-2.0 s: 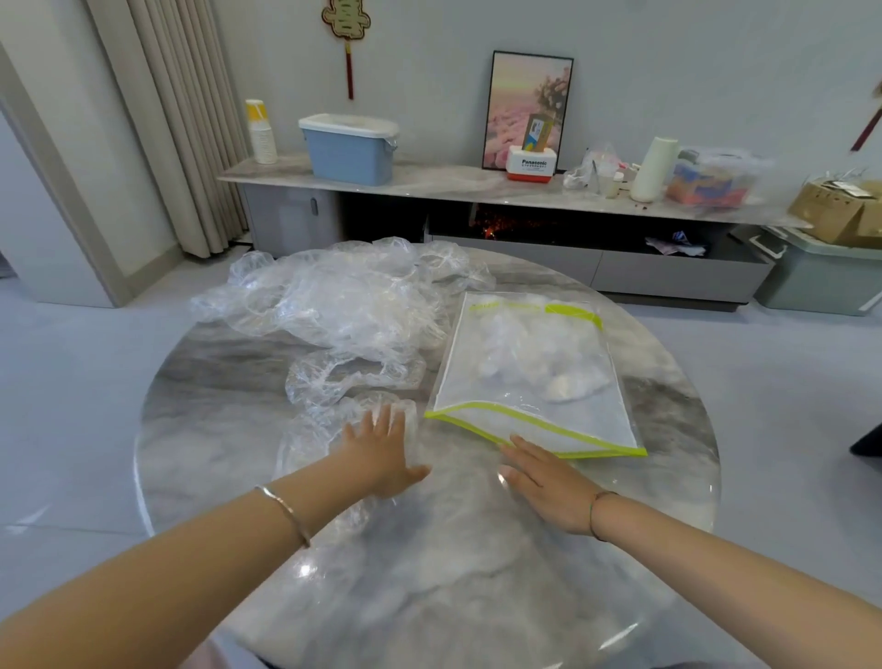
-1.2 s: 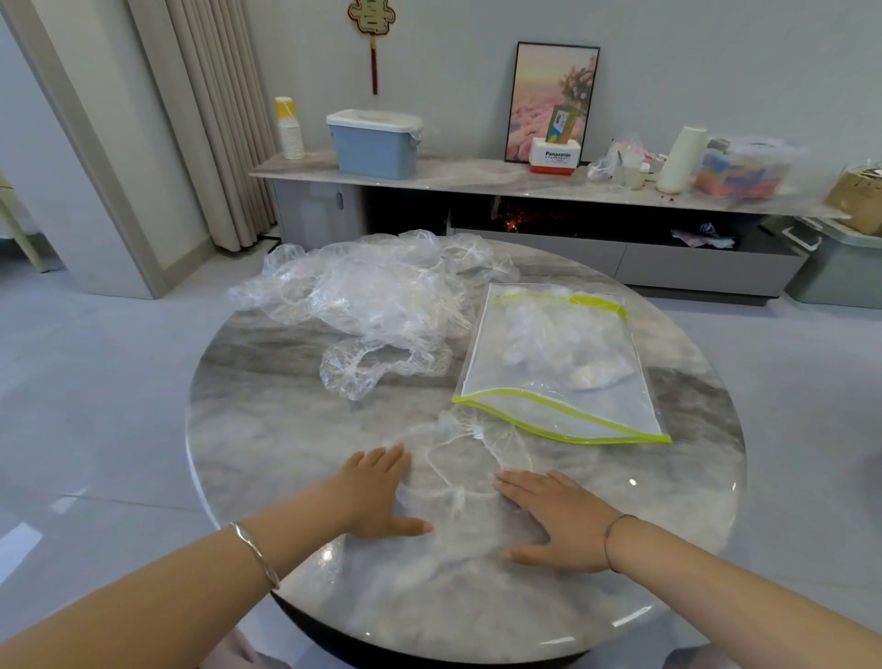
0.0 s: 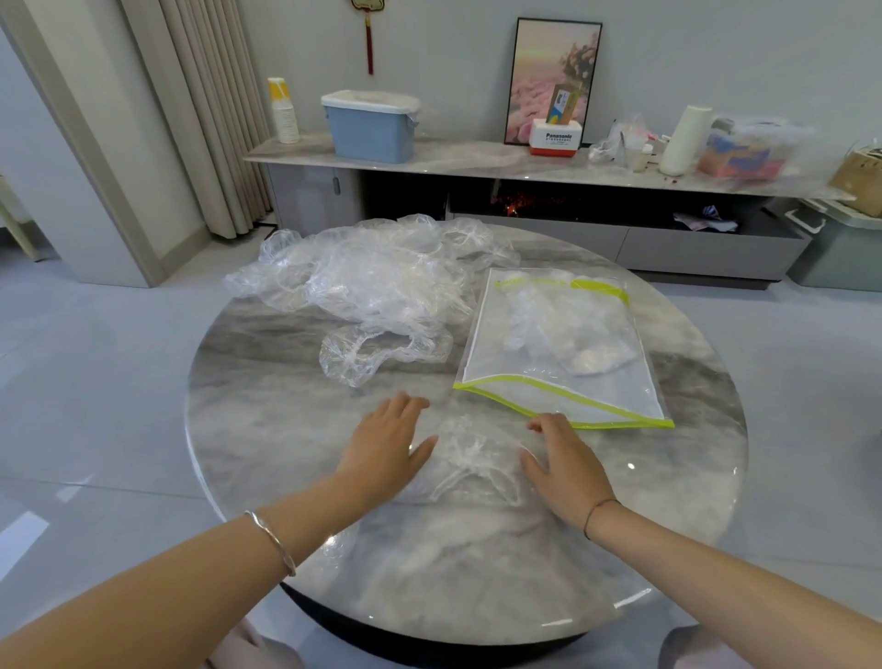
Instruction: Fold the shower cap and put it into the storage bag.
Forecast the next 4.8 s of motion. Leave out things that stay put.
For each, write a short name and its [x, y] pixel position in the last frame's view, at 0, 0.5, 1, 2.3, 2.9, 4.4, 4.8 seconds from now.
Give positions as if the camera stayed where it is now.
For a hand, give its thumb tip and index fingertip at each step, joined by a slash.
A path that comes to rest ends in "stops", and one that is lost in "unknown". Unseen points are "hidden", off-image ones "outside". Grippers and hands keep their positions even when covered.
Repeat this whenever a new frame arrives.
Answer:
clear plastic shower cap: [466, 462] [479, 478] [466, 485] [481, 464] [478, 483] [476, 466] [483, 471]
left hand: [438, 428]/[426, 405] [471, 491]/[480, 434] [465, 470]/[460, 438] [452, 459]/[438, 469] [482, 517]/[489, 453] [458, 466]/[472, 439] [466, 503]/[478, 456]
right hand: [522, 449]/[525, 431] [494, 489]/[488, 436] [496, 469]/[490, 423] [510, 444]/[517, 443] [483, 494]/[475, 443] [496, 459]/[507, 462] [511, 465]/[526, 454]

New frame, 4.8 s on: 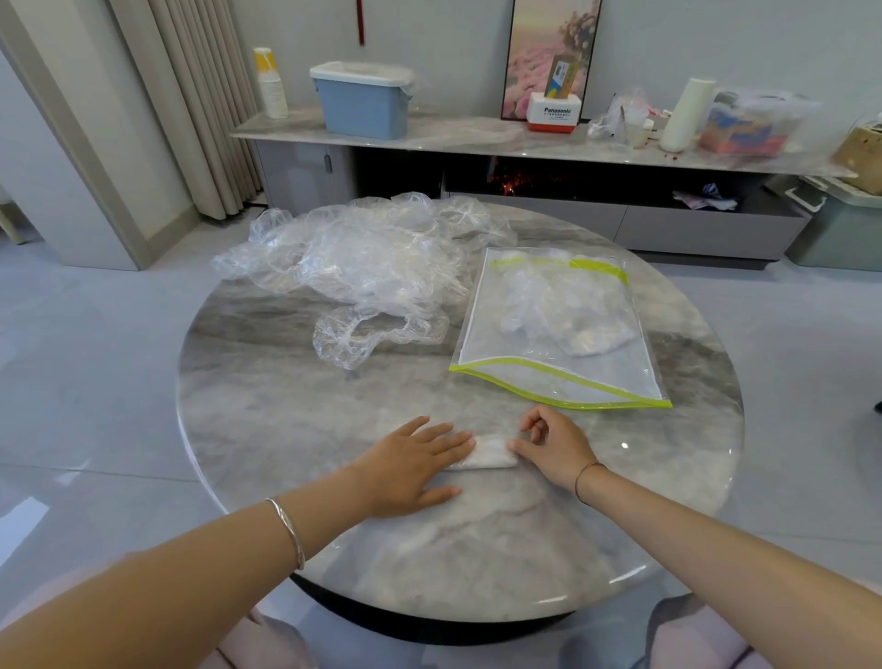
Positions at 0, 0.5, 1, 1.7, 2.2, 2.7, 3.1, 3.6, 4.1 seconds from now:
clear plastic shower cap: [480, 452] [464, 442] [468, 435] [469, 446] [536, 416] [568, 383] [548, 333] hidden hidden
clear plastic shower cap: [376, 334] [376, 334] [376, 334] [376, 334] [376, 334] [376, 334] [376, 334] [376, 334] [386, 353]
clear storage bag with green zipper: [557, 327] [557, 327] [557, 327] [557, 327] [557, 327] [576, 318] [572, 322] [561, 316] [556, 320]
left hand: [462, 485]/[474, 438] [464, 511]/[461, 429] [449, 460]/[461, 428] [457, 436]/[450, 444] [476, 374]/[471, 339] [518, 302]/[520, 292] [522, 278]/[524, 283] [471, 347]/[459, 301] [399, 411]/[394, 384]
right hand: [508, 446]/[523, 435] [494, 484]/[471, 459] [465, 462]/[463, 438] [468, 439]/[484, 432] [536, 410]/[558, 405] [554, 384]/[552, 370] [538, 352]/[540, 342] [526, 388]/[519, 360] [500, 427]/[488, 401]

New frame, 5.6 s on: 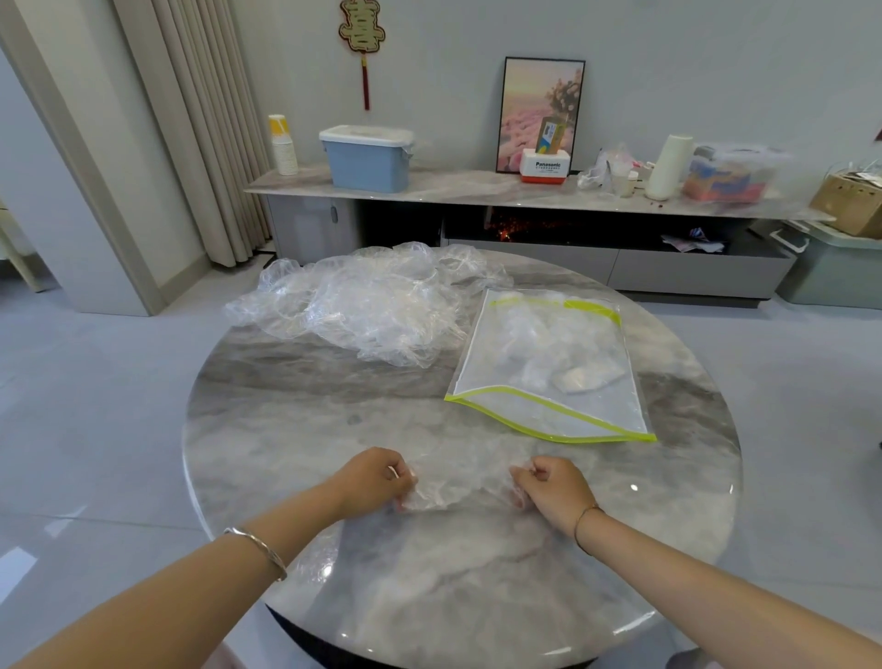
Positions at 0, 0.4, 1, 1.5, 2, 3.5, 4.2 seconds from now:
left hand: [412, 476]/[406, 488] [447, 454]/[433, 442] [470, 511]/[475, 453] [467, 522]/[465, 459] [433, 570]/[442, 459] [461, 518]/[472, 465] [449, 464]/[447, 459]
right hand: [512, 469]/[523, 493] [502, 462]/[504, 440] [498, 487]/[493, 438] [486, 467]/[479, 440] [467, 534]/[453, 501] [481, 506]/[472, 460] [493, 479]/[494, 480]

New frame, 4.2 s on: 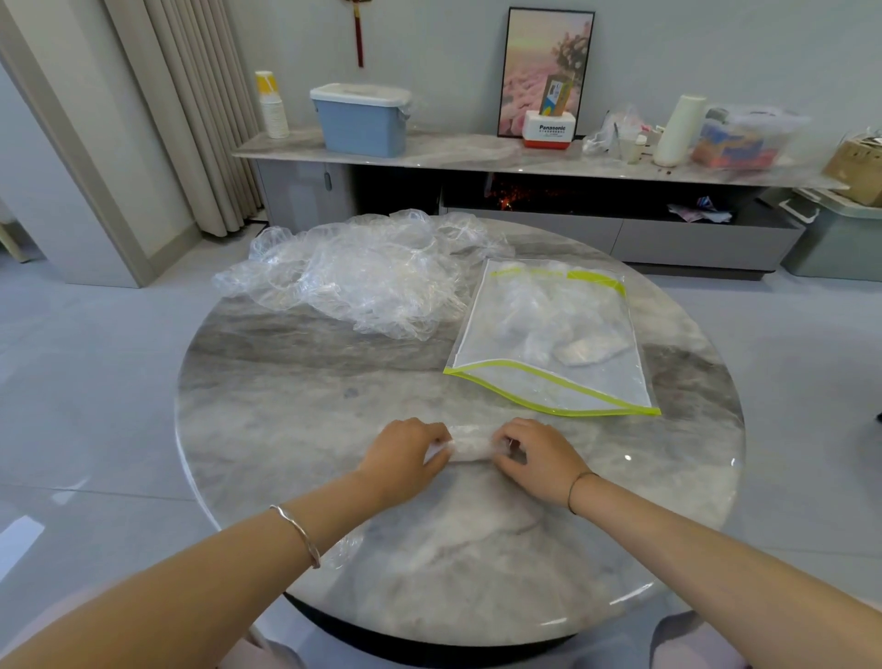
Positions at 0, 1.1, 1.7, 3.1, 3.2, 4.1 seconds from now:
clear plastic shower cap: [470, 444] [485, 465] [455, 457] [474, 464] [472, 465] [546, 398]
left hand: [449, 438]/[446, 433] [475, 519]/[484, 450] [467, 512]/[462, 434] [464, 496]/[470, 440] [460, 503]/[471, 439] [487, 336]/[489, 328]
right hand: [493, 453]/[494, 453] [499, 453]/[519, 449] [487, 479]/[466, 459] [475, 452]/[486, 453] [477, 454]/[489, 454] [551, 398]/[559, 399]

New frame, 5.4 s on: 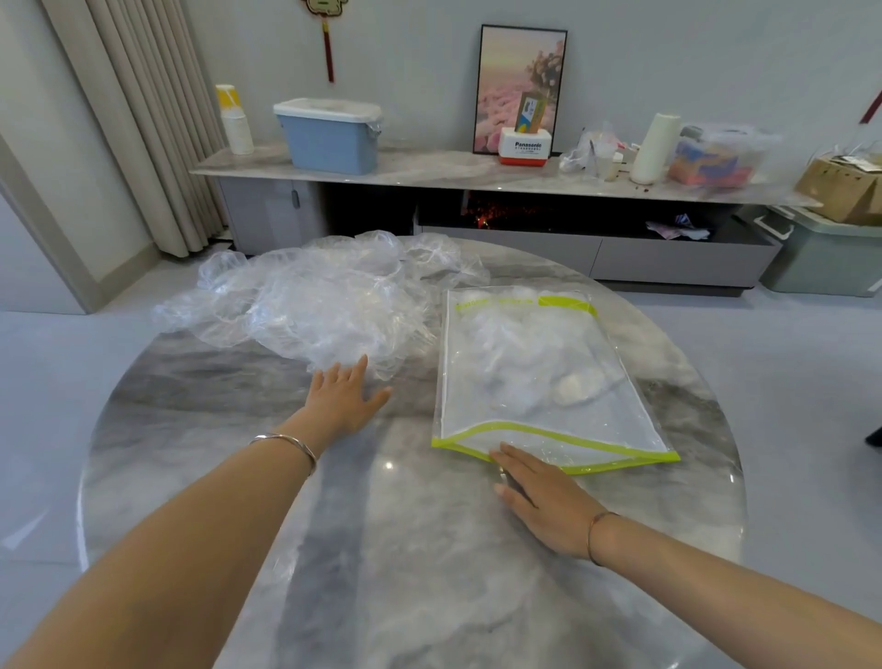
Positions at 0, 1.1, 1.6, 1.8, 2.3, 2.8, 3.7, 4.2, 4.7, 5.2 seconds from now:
clear plastic shower cap: hidden hidden hidden [368, 433] [442, 548] [449, 528] [469, 554] [445, 567] [450, 522] [463, 527]
bunch of clear shower caps: [338, 328] [323, 419] [335, 426] [317, 441] stops
left hand: [387, 388]/[362, 353] [320, 463]/[311, 441] [293, 421]/[291, 421] [361, 435]/[356, 428] [405, 643]/[416, 499] [400, 529]/[380, 555] [441, 607]/[458, 510] [441, 577]/[405, 536] [410, 634]/[431, 514] [420, 539]/[406, 538]
right hand: [495, 482]/[488, 443] [418, 495]/[410, 479] [423, 484]/[413, 464] [412, 495]/[407, 417] [492, 566]/[452, 530] [499, 509]/[512, 552] [512, 541]/[524, 524] [464, 659]/[441, 574] [464, 556]/[464, 564] [502, 522]/[511, 533]

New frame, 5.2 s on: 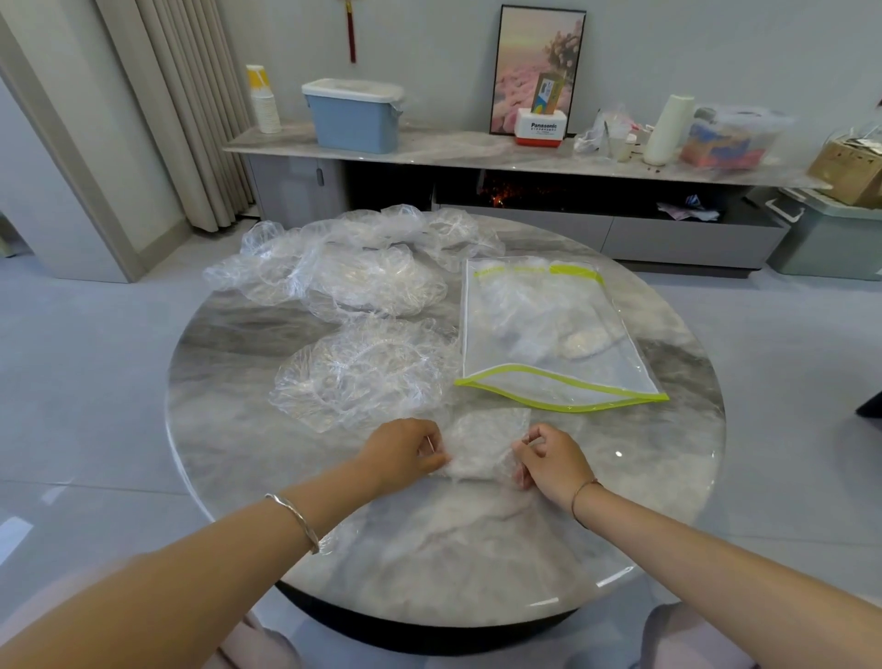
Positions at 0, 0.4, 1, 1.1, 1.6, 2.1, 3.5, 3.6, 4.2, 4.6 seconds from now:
clear plastic shower cap: [482, 446] [489, 451] [480, 449] [478, 451] [471, 461] [488, 462] [475, 460] [475, 464] [521, 419] [538, 388]
left hand: [447, 453]/[436, 452] [484, 493]/[492, 432] [474, 492]/[475, 435] [469, 479]/[463, 454] [457, 448]/[443, 439] [465, 506]/[482, 445] [465, 452]/[456, 449] [464, 455]/[454, 446] [482, 385]/[482, 356] [514, 333]/[515, 316]
right hand: [515, 444]/[523, 450] [508, 447]/[523, 433] [504, 485]/[485, 437] [488, 487]/[484, 439] [491, 457]/[526, 467] [491, 462]/[515, 449] [479, 452]/[490, 441] [477, 455]/[492, 442] [527, 424]/[549, 414] [541, 400]/[540, 386]

